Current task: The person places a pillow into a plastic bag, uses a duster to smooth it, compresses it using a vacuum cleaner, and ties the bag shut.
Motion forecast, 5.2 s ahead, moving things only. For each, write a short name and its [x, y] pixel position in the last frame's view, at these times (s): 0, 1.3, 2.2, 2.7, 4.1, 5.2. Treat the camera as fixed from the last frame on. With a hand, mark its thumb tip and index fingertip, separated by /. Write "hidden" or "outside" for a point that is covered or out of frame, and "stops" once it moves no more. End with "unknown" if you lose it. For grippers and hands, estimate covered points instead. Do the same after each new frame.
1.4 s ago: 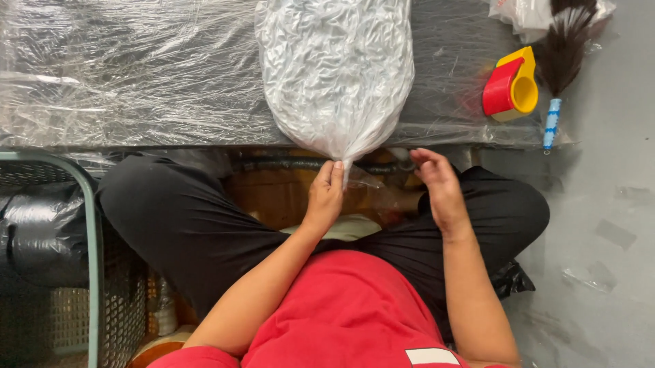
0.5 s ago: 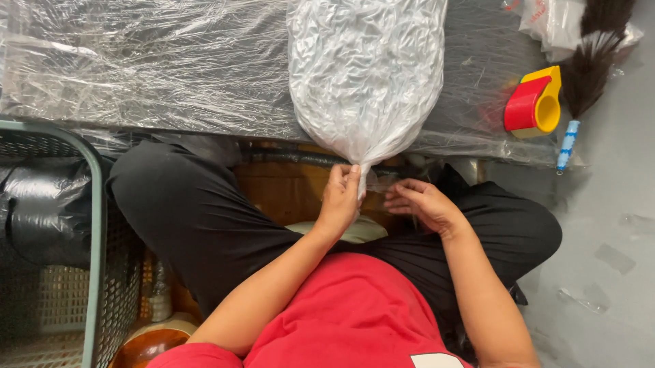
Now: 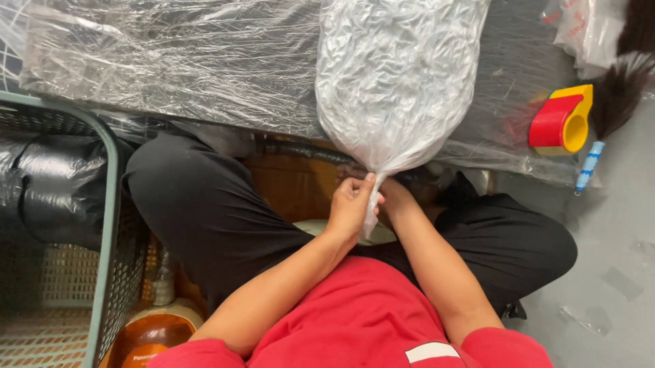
pillow in clear plastic bag: [397, 82] [404, 65] [400, 83] [401, 92] [391, 98] [397, 92]
strip of clear tape: hidden [324, 185] [408, 205] [425, 215] [417, 208] [337, 195]
left hand: [372, 176]/[371, 188] [375, 183]/[384, 203] [388, 202]/[389, 187] [386, 204]/[388, 188] [383, 195]/[380, 190] [376, 190]/[375, 186]
right hand: [364, 173]/[359, 168] [325, 177]/[323, 142] [440, 213]/[418, 214] [481, 223]/[448, 228] [450, 215]/[446, 206] [298, 178]/[275, 175]

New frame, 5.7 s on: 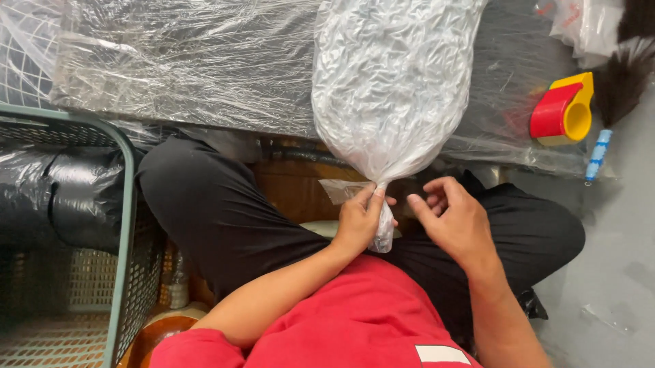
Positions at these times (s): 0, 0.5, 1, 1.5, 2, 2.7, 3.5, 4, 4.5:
pillow in clear plastic bag: [393, 86] [389, 87] [384, 90] stops
strip of clear tape: [343, 190] [402, 199] [412, 197] [417, 200] [414, 199] [420, 201] [420, 201] [414, 203] [410, 203]
left hand: [382, 192]/[381, 184] [390, 198]/[389, 185] [403, 199]/[397, 195] [403, 193]/[398, 193] [401, 194]/[398, 193] [403, 197]/[397, 191] stops
right hand: [412, 202]/[426, 193] [408, 205]/[411, 196] [441, 206]/[435, 197] [445, 205]/[436, 198] [443, 207]/[434, 202] [445, 209]/[468, 199] [447, 210]/[437, 195] [431, 208]/[430, 209] [435, 210]/[422, 210]

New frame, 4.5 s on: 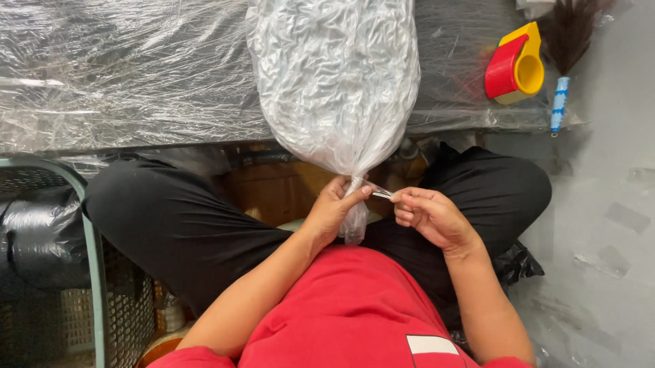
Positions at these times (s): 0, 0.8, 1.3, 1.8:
pillow in clear plastic bag: [336, 82] [332, 74] [339, 69] [337, 62]
left hand: [371, 190]/[365, 178] [364, 185]/[363, 177] [364, 181]/[368, 188] [354, 177]/[355, 183]
right hand: [405, 195]/[393, 197] [394, 212]/[389, 210] [391, 199]/[393, 200] [362, 177]/[356, 174]

